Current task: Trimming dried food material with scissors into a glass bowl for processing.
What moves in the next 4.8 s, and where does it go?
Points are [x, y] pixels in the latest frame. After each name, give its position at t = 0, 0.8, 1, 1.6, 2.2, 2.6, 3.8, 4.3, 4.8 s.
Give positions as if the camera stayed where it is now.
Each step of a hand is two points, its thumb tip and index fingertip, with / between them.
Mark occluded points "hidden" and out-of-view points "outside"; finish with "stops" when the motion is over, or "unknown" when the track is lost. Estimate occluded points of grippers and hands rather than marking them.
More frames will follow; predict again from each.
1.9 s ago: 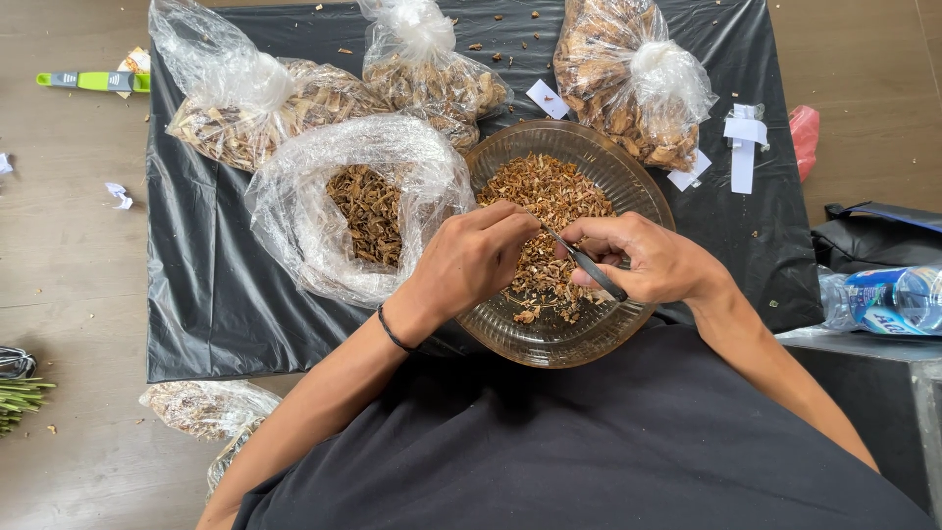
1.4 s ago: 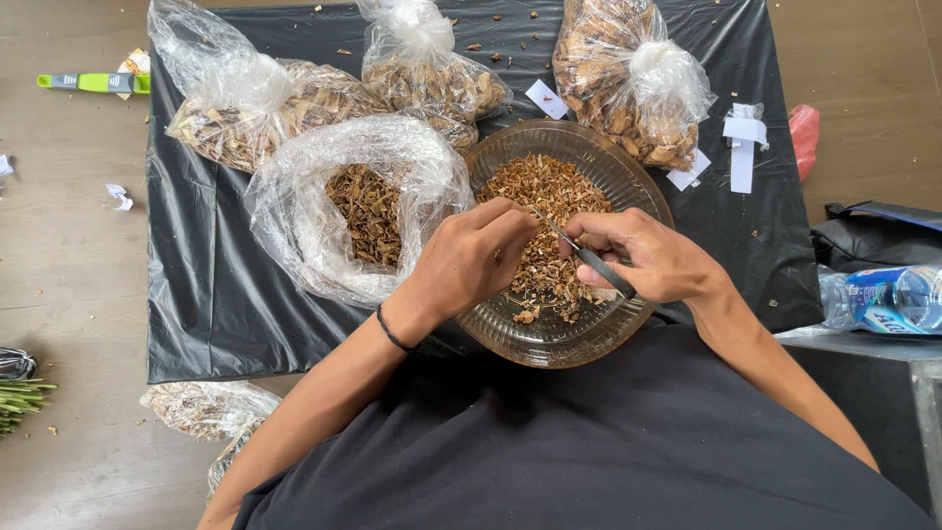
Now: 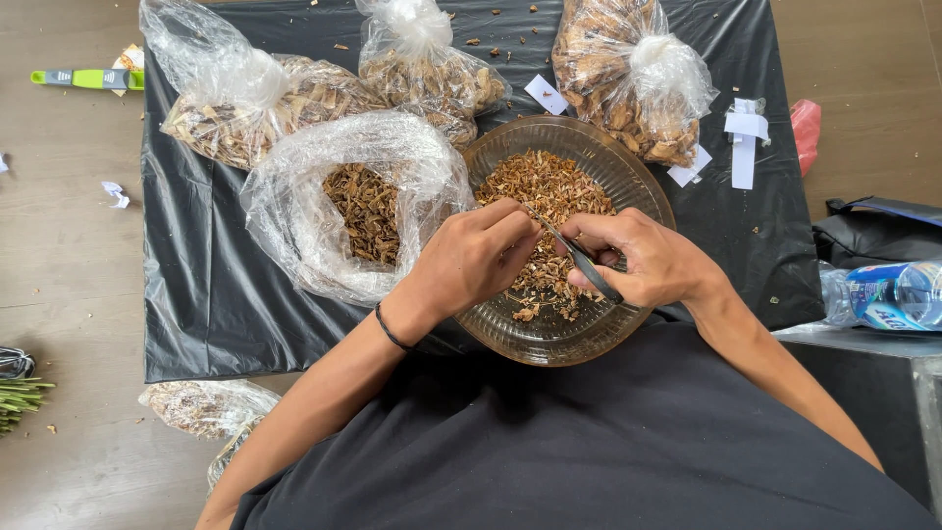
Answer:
black-handled scissors: [574, 253] [575, 254] [573, 251] [580, 251] [580, 237] [618, 195] [608, 196] stops
left hand: [528, 236]/[524, 245] [528, 235]/[530, 246] [527, 232]/[531, 244] [523, 220]/[528, 232] [538, 233]/[540, 231] [456, 210]/[455, 206] [311, 206]/[367, 166] [317, 203]/[373, 154] [352, 213]/[361, 205]
right hand: [570, 275]/[558, 257] [571, 274]/[561, 259] [573, 274]/[560, 254] [572, 273]/[564, 257] [572, 262]/[562, 242] [601, 216]/[596, 185] [601, 221]/[593, 190] [616, 218]/[591, 188] [606, 220]/[589, 188]

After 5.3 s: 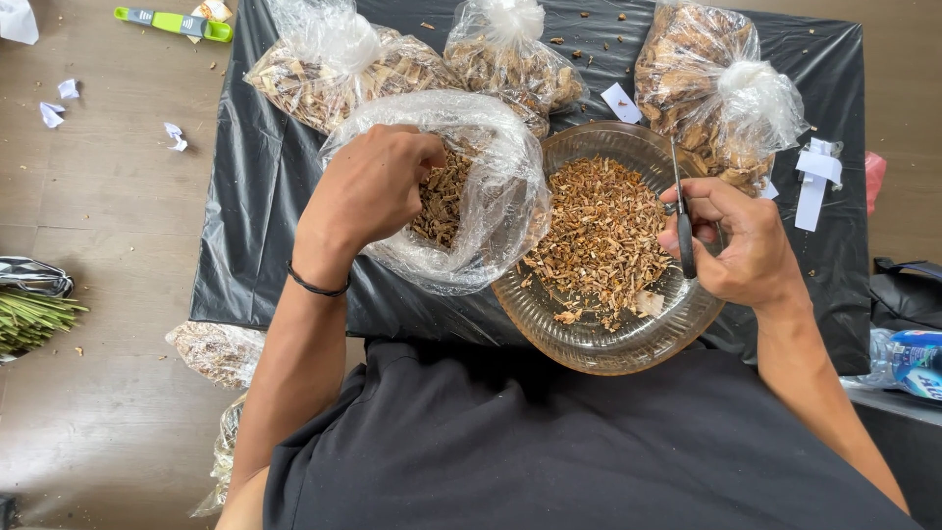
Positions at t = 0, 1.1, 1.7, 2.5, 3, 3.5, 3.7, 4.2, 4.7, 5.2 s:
black-handled scissors: [683, 211] [682, 212] [675, 213] [638, 257] [631, 256] [634, 261] [632, 260] [632, 260] [634, 259] [640, 260]
small dried brown piece: hidden hidden [478, 173] [607, 221] stops
left hand: [406, 166]/[436, 169] [428, 175]/[423, 188] [462, 175]/[468, 184] [595, 221]/[605, 228] [583, 223]/[593, 231] stops
right hand: [677, 232]/[666, 199] [682, 234]/[666, 199] [656, 242]/[662, 208] [627, 281]/[619, 259] [628, 280]/[618, 263] [629, 282]/[623, 268] stops

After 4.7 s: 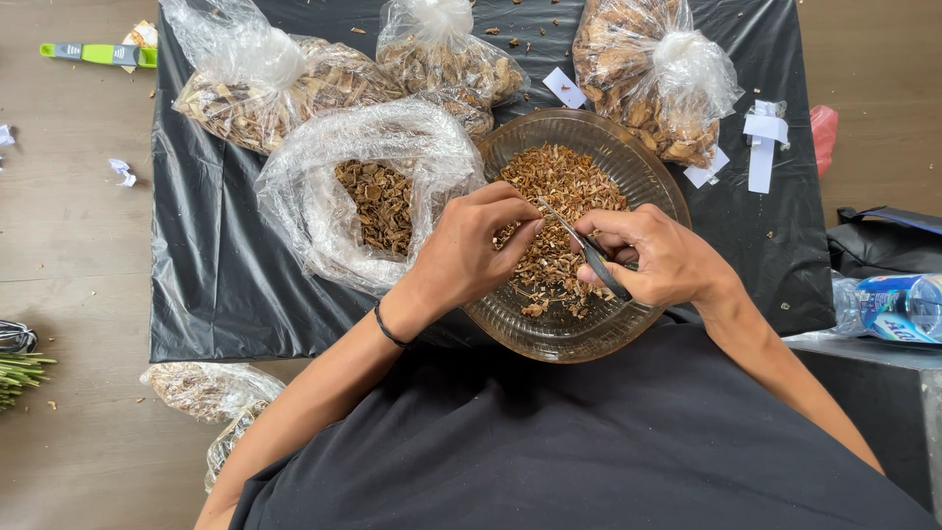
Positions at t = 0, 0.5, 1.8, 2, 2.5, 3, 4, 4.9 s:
black-handled scissors: [586, 247] [591, 247] [583, 253] [583, 251] [587, 254] [585, 253] [586, 245] [608, 202]
left hand: [532, 223]/[540, 224] [532, 223]/[542, 224] [535, 227]/[547, 227] [533, 224]/[548, 224] [533, 221]/[546, 221] [537, 226]/[546, 224] [541, 237]/[549, 232] [387, 184]/[387, 187]
right hand: [582, 271]/[576, 255] [584, 274]/[578, 257] [583, 275]/[571, 260] [583, 275]/[571, 260] [582, 278]/[573, 264] [585, 278]/[572, 265] [582, 270]/[573, 252] [598, 230]/[597, 208]

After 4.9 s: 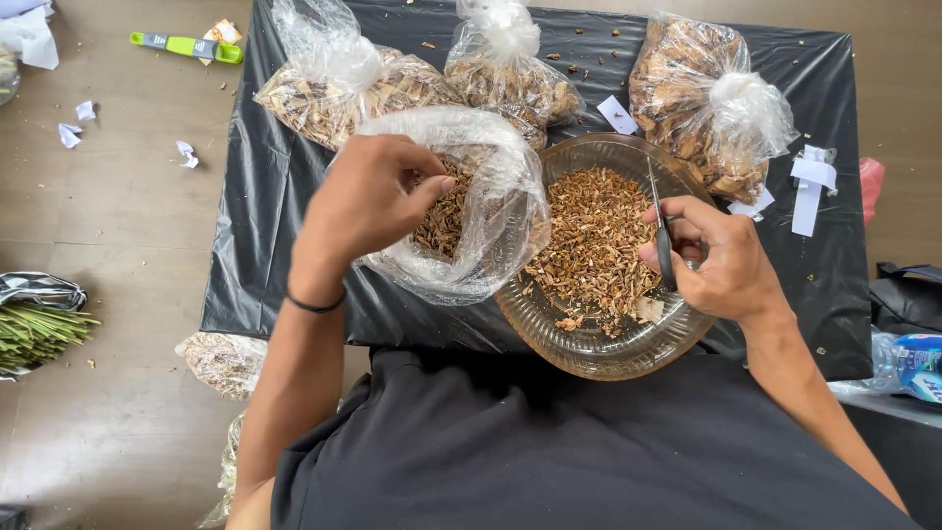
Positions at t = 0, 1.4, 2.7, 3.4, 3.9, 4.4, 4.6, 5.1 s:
left hand: [454, 183]/[452, 186] [414, 202]/[423, 181] [354, 213]/[388, 185] [391, 205]/[405, 194] [405, 246]/[390, 188] [415, 217]/[421, 198] [410, 201]/[408, 220] [420, 201]/[426, 203]

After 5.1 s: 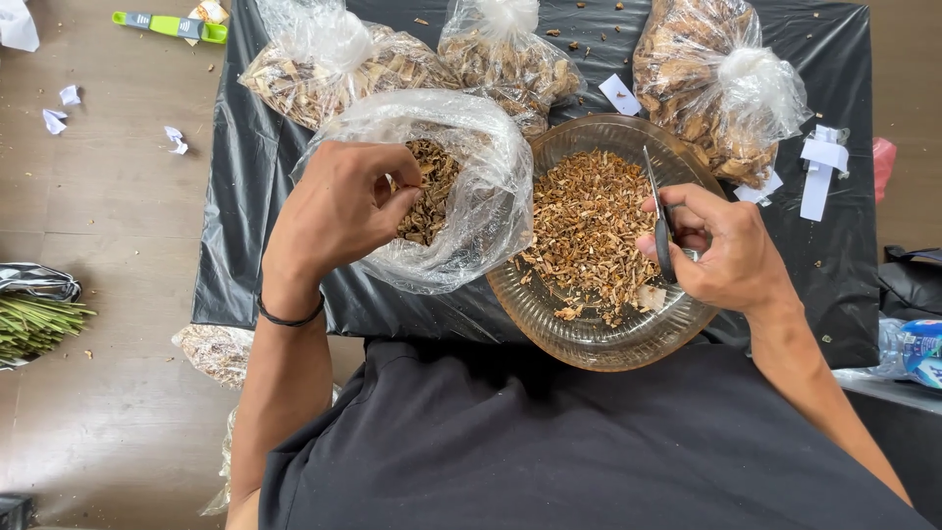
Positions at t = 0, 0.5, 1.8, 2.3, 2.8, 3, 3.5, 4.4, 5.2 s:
black-handled scissors: [658, 213] [658, 234] [649, 255] [646, 253] [641, 252] [646, 254] stops
small dried brown piece: [422, 187] [533, 211] [622, 219] [621, 222] stops
left hand: [412, 191]/[417, 193] [532, 216]/[521, 215] [609, 220]/[620, 217] [608, 227]/[608, 230] [605, 225]/[604, 228] stops
right hand: [641, 239]/[646, 214] [642, 258]/[639, 225] [639, 279]/[633, 264] [633, 277]/[624, 265] [635, 274]/[627, 264] [637, 276]/[629, 264] stops

